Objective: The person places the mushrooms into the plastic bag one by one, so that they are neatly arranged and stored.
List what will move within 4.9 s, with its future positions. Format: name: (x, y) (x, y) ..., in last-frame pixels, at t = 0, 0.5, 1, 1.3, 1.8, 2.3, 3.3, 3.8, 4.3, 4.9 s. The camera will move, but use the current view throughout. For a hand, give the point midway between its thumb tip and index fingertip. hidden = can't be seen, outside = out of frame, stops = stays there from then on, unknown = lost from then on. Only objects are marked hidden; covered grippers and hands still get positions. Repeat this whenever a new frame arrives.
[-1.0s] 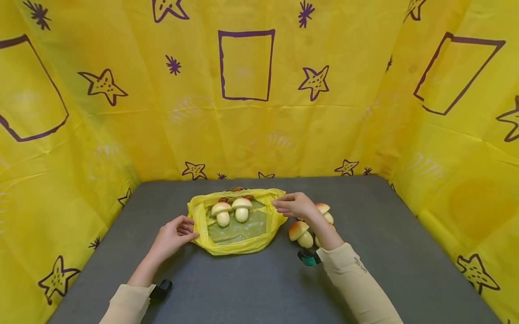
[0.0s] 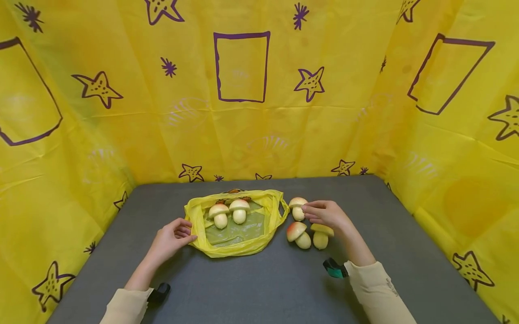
right hand: (302, 208) (316, 212) (328, 218) (334, 225) (334, 241) (328, 244) (322, 241) stops

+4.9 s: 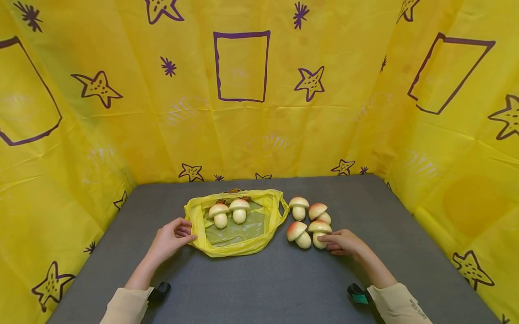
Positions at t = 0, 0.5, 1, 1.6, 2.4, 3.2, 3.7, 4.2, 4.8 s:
cream toy mushroom with orange cap: (319, 234) (322, 232) (322, 226) (317, 218) (307, 209) (296, 203) (287, 199) (277, 197) (267, 196)
right hand: (320, 242) (321, 241) (322, 235) (317, 226) (307, 215) (295, 209) (286, 206) (275, 204) (265, 202)

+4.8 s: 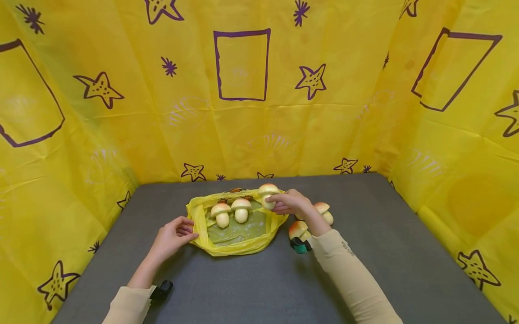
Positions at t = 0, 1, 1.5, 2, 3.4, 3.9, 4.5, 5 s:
cream toy mushroom with orange cap: (268, 195) (260, 199) (259, 203) (260, 205) stops
right hand: (267, 202) (257, 205) (257, 207) (261, 207) (264, 210) (268, 208) (277, 204) (288, 204)

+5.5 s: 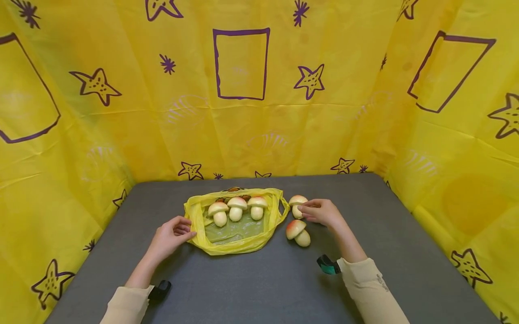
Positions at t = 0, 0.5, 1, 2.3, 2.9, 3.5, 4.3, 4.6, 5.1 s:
right hand: (299, 207) (304, 215) (303, 223) (295, 238) (292, 241) (291, 244) (292, 244) (292, 242) (294, 237)

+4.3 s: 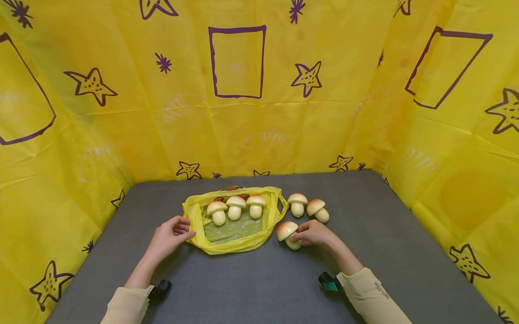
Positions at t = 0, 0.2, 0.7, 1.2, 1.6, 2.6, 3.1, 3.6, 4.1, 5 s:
cream toy mushroom with orange cap: (289, 235) (289, 233) (290, 227) (285, 222) (281, 218) (268, 213) (257, 213) (243, 213) (235, 213) (225, 225)
right hand: (291, 242) (291, 241) (293, 235) (286, 229) (281, 224) (267, 217) (255, 219) (243, 217) (233, 218) (223, 231)

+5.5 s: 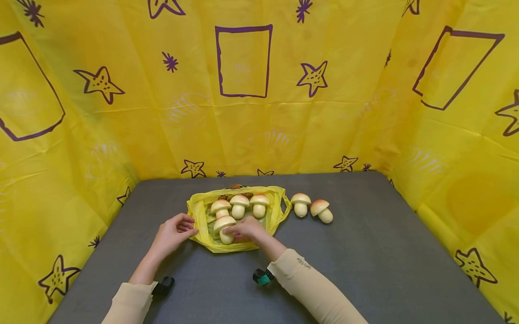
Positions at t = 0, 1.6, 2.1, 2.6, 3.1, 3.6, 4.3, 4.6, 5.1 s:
right hand: (224, 234) (223, 234) (223, 235) (228, 230) (240, 221) (253, 214) (280, 206) (291, 203) (309, 199)

